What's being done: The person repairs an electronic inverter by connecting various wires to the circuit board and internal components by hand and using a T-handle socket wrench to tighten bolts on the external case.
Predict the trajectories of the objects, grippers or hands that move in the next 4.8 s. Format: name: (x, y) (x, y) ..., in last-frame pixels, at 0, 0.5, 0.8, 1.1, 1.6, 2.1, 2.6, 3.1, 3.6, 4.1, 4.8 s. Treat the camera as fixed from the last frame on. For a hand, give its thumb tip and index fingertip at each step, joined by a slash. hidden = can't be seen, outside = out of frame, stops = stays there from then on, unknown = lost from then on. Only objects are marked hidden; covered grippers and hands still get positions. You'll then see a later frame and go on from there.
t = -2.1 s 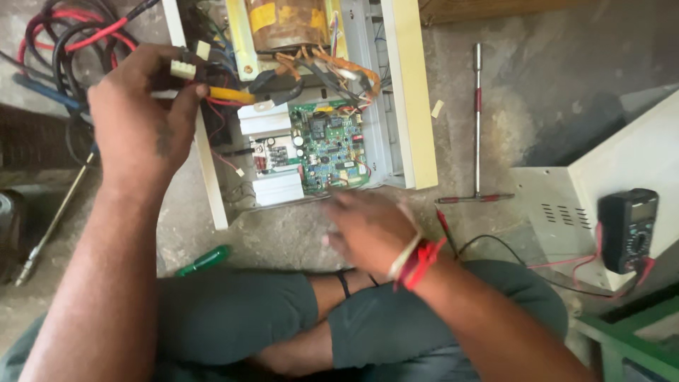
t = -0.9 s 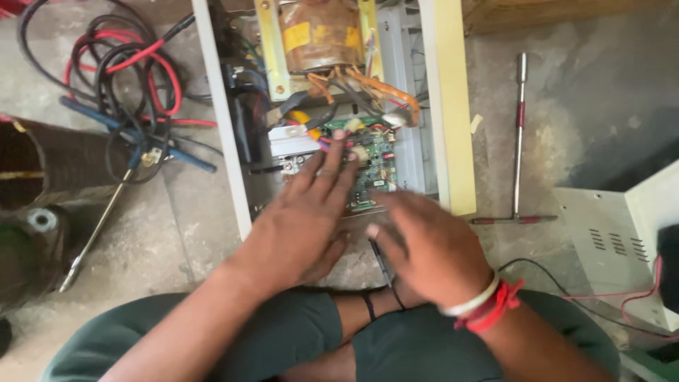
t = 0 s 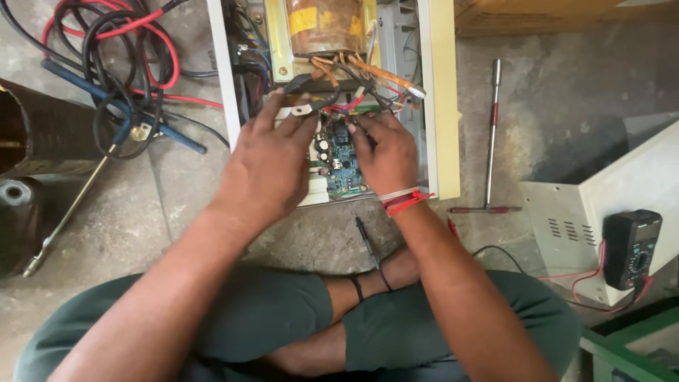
wire bundle with white connectors: (344, 109) (337, 122) (349, 117) (351, 118) (347, 118) (361, 117) (352, 119) (351, 124) (351, 123) (349, 123) (344, 122)
left hand: (300, 155)/(311, 112) (316, 150)/(328, 99) (310, 141)/(334, 106) (306, 144)/(332, 121) (302, 163)/(312, 155) (275, 178)/(290, 144) (208, 154)/(205, 124) (220, 165)/(209, 125) (221, 161)/(207, 128) (222, 163)/(209, 126) (230, 165)/(213, 121)
right hand: (353, 128)/(354, 118) (331, 146)/(335, 137) (362, 117)/(361, 110) (364, 120)/(363, 96) (357, 118)/(355, 98) (361, 118)/(355, 115) (358, 121)/(356, 121) (349, 119)/(350, 128) (348, 115)/(346, 124) (346, 115)/(346, 123) (340, 117)/(341, 121)

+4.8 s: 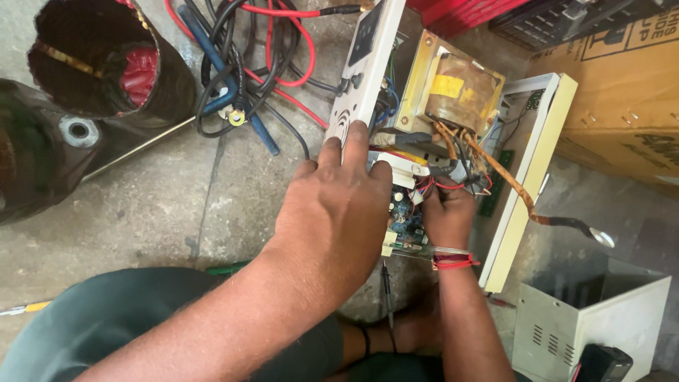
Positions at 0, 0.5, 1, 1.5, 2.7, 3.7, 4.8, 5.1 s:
wire bundle with white connectors: (426, 187) (424, 186) (424, 185) (425, 184) (420, 177) (438, 188) (413, 172) (412, 173)
left hand: (364, 214)/(367, 165) (361, 212)/(367, 170) (364, 209)/(368, 171) (358, 201)/(365, 164) (407, 197)/(403, 177) (411, 198)/(422, 164) (414, 201)/(421, 165) (422, 200)/(442, 163)
right hand: (426, 182)/(422, 184) (421, 179)/(422, 180) (424, 179)/(421, 176) (421, 182)/(421, 178) (425, 195)/(432, 193) (452, 198)/(451, 191) (386, 254)/(381, 249) (402, 249)/(396, 246)

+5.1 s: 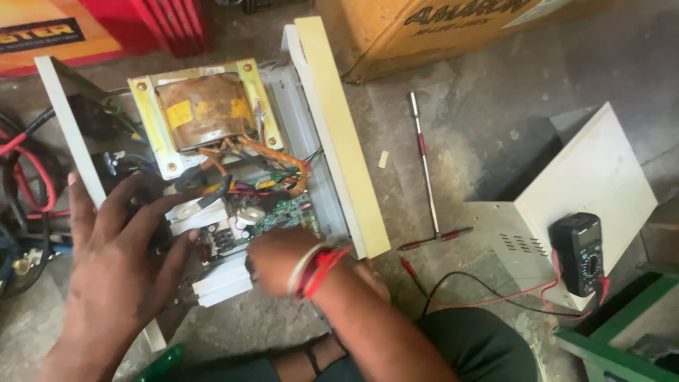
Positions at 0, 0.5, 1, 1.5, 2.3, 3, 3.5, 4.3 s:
wire bundle with white connectors: (242, 195) (253, 194) (253, 202) (262, 208) (263, 200) (256, 198) stops
left hand: (193, 235)/(182, 195) (192, 234)/(173, 198) (191, 247)/(177, 225) (222, 252)/(235, 218) (246, 189)/(256, 165) (241, 181)/(250, 162) (233, 175)/(244, 160) (230, 183)/(235, 150)
right hand: (275, 265)/(277, 263) (255, 207)/(262, 190) (259, 193)/(263, 186) (283, 227)/(279, 215) (269, 247)/(254, 198) (255, 246)/(246, 241) stops

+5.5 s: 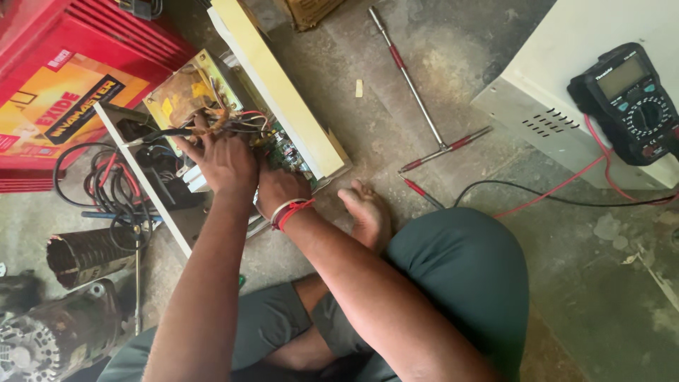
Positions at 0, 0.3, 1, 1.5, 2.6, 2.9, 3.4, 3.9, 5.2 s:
left hand: (243, 146)/(238, 132) (243, 147)/(241, 130) (248, 145)/(244, 132) (244, 143)/(232, 130) (246, 146)/(250, 138) (245, 144)/(246, 139) (244, 150)/(243, 148) (241, 145)/(243, 142) (247, 148)/(246, 147)
right hand: (266, 190)/(263, 161) (267, 189)/(263, 164) (263, 186)/(264, 161) (260, 194)/(263, 179) (269, 190)/(261, 163) (266, 192)/(259, 168) (262, 194)/(256, 168) (265, 197)/(257, 162) (254, 193)/(256, 139)

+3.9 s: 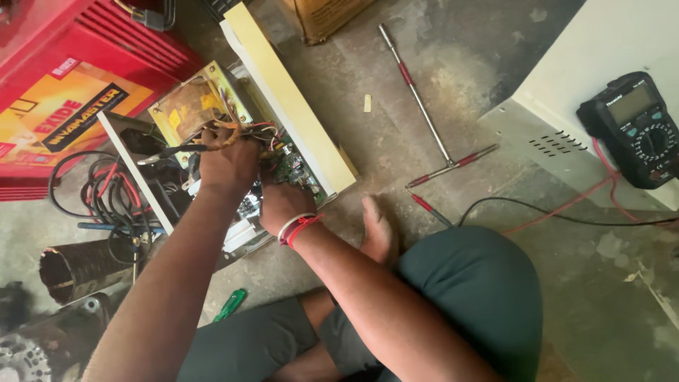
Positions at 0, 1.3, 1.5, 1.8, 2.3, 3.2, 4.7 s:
right hand: (270, 206)/(264, 170) (259, 201)/(265, 148) (260, 209)/(263, 157) (257, 210)/(265, 163) (260, 208)/(267, 164) (262, 205)/(270, 152) (266, 203)/(275, 166)

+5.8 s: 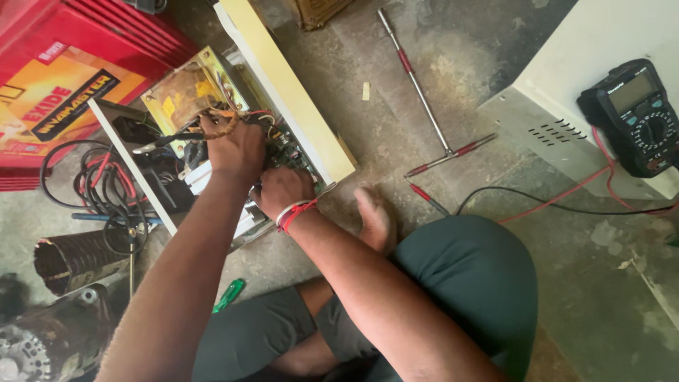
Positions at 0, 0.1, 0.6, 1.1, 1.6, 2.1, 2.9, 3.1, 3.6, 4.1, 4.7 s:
wire bundle with white connectors: hidden hidden hidden hidden hidden hidden (241, 169) (242, 165) (251, 165) (256, 161) (251, 166)
left hand: (253, 139)/(251, 138) (257, 136)/(258, 134) (252, 140)/(251, 142) (254, 144)/(253, 144) (255, 147)/(251, 147) (254, 154)/(254, 152) (132, 208)/(116, 195) (145, 201)/(122, 188) (135, 199)/(114, 188) (119, 200)/(103, 192) (113, 203)/(102, 193)
right hand: (253, 191)/(267, 188) (253, 191)/(267, 188) (250, 188)/(265, 190) (254, 191)/(267, 188) (259, 191)/(269, 185) (266, 184)/(266, 173) (253, 172)/(256, 166) (251, 176)/(252, 167) (253, 173)/(257, 163) (257, 173)/(262, 167) (253, 177)/(260, 172)

